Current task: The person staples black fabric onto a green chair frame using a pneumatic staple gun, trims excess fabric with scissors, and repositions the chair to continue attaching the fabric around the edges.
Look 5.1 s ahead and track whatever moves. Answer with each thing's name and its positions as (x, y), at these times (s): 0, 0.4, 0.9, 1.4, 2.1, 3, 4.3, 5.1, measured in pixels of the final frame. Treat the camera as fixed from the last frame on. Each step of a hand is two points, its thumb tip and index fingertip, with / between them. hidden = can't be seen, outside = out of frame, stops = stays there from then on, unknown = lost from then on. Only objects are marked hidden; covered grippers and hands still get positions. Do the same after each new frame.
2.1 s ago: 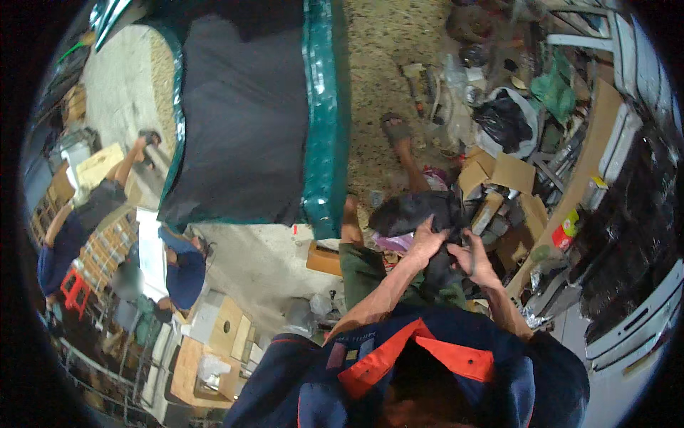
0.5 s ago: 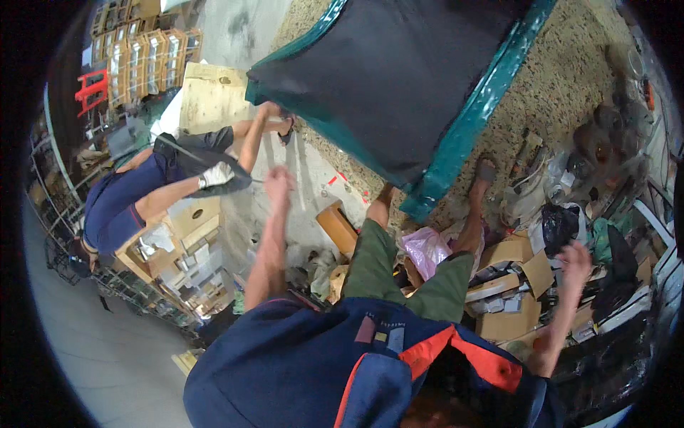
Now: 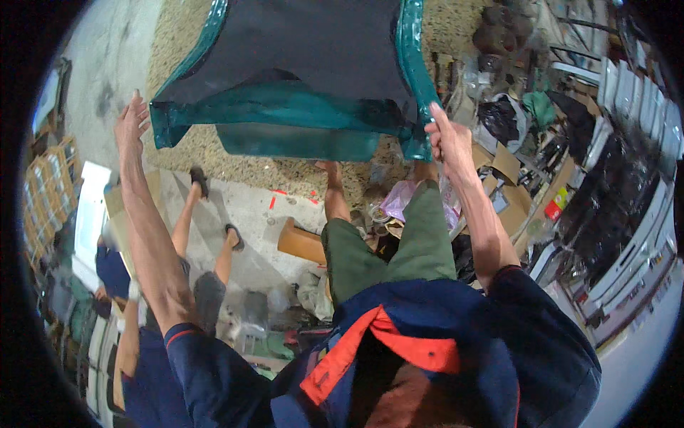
large black fabric sheet: (305, 45) (297, 38) (297, 47) (294, 44) (299, 47) (295, 54) stops
left hand: (138, 95)/(141, 101) (163, 88)/(163, 94) (174, 107)/(172, 108) (173, 99)/(171, 90) (254, 105)/(254, 99) (267, 110)/(268, 100) (265, 118)/(273, 104) (284, 128)/(283, 101)
right hand: (432, 110)/(429, 131) (412, 109)/(415, 120) (422, 117)/(424, 125) (372, 88)/(376, 83) (323, 97)/(322, 87) (318, 106)/(315, 98) (326, 117)/(318, 105) (331, 131)/(318, 109)

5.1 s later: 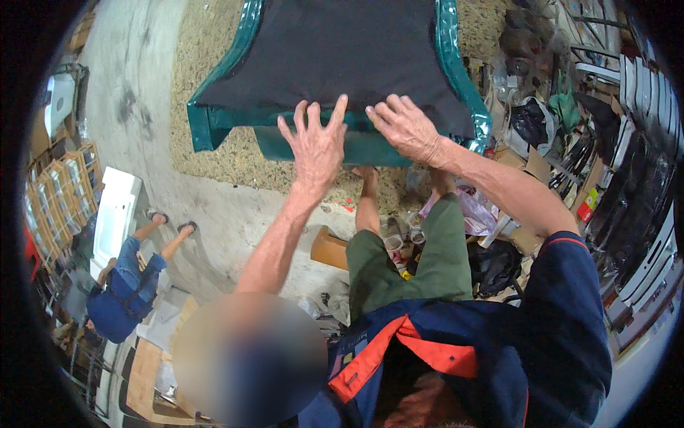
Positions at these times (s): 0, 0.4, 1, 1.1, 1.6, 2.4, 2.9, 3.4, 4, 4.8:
large black fabric sheet: (342, 51) (370, 38) (364, 84) (363, 86) (370, 90) (336, 37) (323, 41) (307, 38) (314, 44) (314, 40)
yellow pneumatic staple gun: hidden (474, 78) (474, 78) (471, 78) (475, 65) (357, 99) (326, 119) (327, 130) stops
left hand: (338, 126)/(339, 97) (362, 119)/(318, 107) (346, 136)/(290, 129) (350, 132)/(287, 129) (351, 132)/(287, 131) (375, 111)/(304, 119) (375, 113)/(310, 118) (209, 134)/(204, 135) (222, 117)/(219, 119) (225, 109)/(223, 114)
right hand: (386, 130)/(373, 108) (379, 142)/(373, 132) (472, 91)/(478, 88) (470, 91)/(476, 87) (470, 78)/(476, 82) (396, 108)/(385, 92) (376, 113)/(370, 97) (384, 124)/(370, 107) (387, 128)/(371, 113) (385, 127)/(371, 114)

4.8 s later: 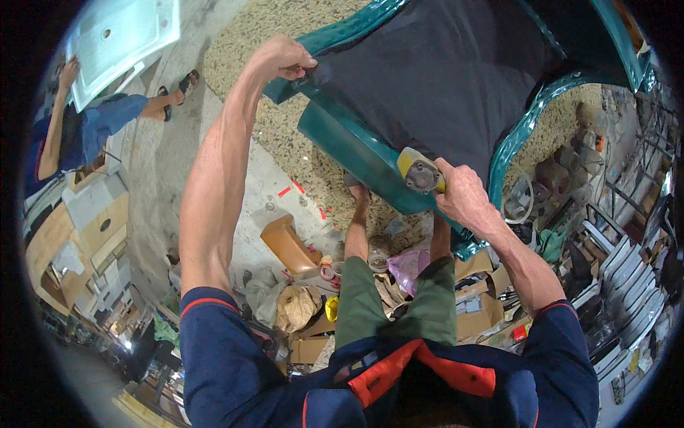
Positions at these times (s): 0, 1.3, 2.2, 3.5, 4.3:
large black fabric sheet: (444, 75) (437, 80) (440, 55) (434, 46) (445, 42)
yellow pneumatic staple gun: (422, 173) (423, 174) (364, 89) (450, 105) (413, 106)
left hand: (316, 60)/(309, 62) (302, 71)/(301, 68) (313, 67)/(283, 55) (354, 84)/(346, 93) (352, 80)/(347, 87)
right hand: (443, 190)/(439, 171) (441, 189)/(437, 171) (359, 122)/(365, 108) (428, 134)/(438, 125) (404, 134)/(412, 120)

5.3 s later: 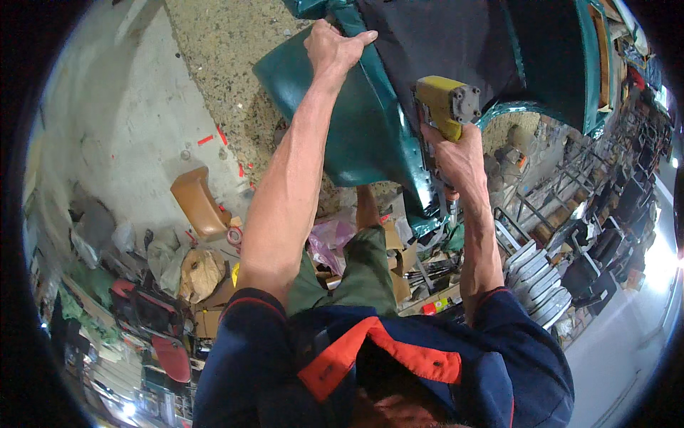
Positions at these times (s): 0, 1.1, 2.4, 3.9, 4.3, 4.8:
large black fabric sheet: (449, 45) (451, 40) (434, 92) (430, 120) (424, 120) (431, 126)
yellow pneumatic staple gun: (447, 107) (420, 80) (494, 210) (471, 228) stops
left hand: (374, 39)/(338, 39) (377, 37)/(349, 33) (399, 195)/(394, 197) (446, 189)/(428, 195) (435, 199)/(421, 196) (440, 202)/(425, 202)
right hand: (426, 129)/(432, 119) (405, 100)/(414, 91) (482, 220)/(490, 216) (463, 239)/(469, 230) stops

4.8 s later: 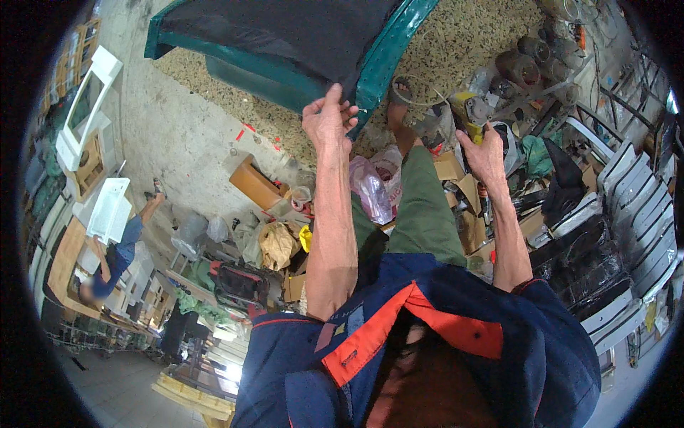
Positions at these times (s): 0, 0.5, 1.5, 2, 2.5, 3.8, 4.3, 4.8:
large black fabric sheet: (297, 27) (299, 26) (299, 26) (297, 27) (299, 34) (319, 30) stops
yellow pneumatic staple gun: (470, 114) (473, 113) (476, 107) (475, 105) (448, 107) (372, 124) stops
left hand: (341, 89)/(333, 98) (341, 91)/(328, 89) (346, 84)/(338, 89) (341, 90)/(336, 91) (340, 98)/(335, 94) (323, 79)/(321, 88) (320, 81)/(314, 81) (329, 88)/(326, 95)
right hand: (459, 133)/(473, 121) (461, 130)/(473, 118) (464, 122)/(476, 114) (464, 121)/(474, 114) (427, 127)/(436, 118) (390, 142)/(382, 118) (380, 147)/(382, 118) (383, 148)/(380, 119)

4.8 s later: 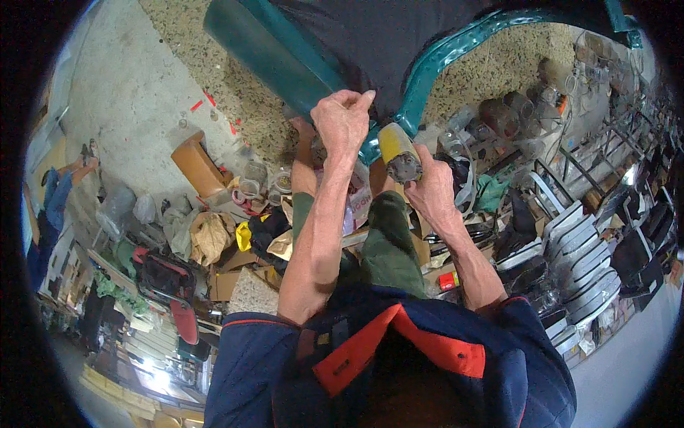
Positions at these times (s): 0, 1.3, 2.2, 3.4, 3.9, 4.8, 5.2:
large black fabric sheet: (385, 30) (409, 7) outside outside stops
yellow pneumatic staple gun: (400, 154) (393, 123) (381, 103) (359, 37) (394, 100) (443, 221) (503, 155)
left hand: (369, 96)/(358, 101) (356, 96)/(336, 100) (337, 62)/(314, 77) (271, 135)/(271, 142) (234, 140)/(235, 142) (274, 136)/(273, 142) (380, 134)/(360, 140)
right hand: (404, 178)/(412, 148) (398, 152)/(403, 125) (383, 127)/(388, 105) (344, 68)/(361, 57) (397, 137)/(414, 106) (436, 221)/(449, 212) (486, 172)/(498, 171)

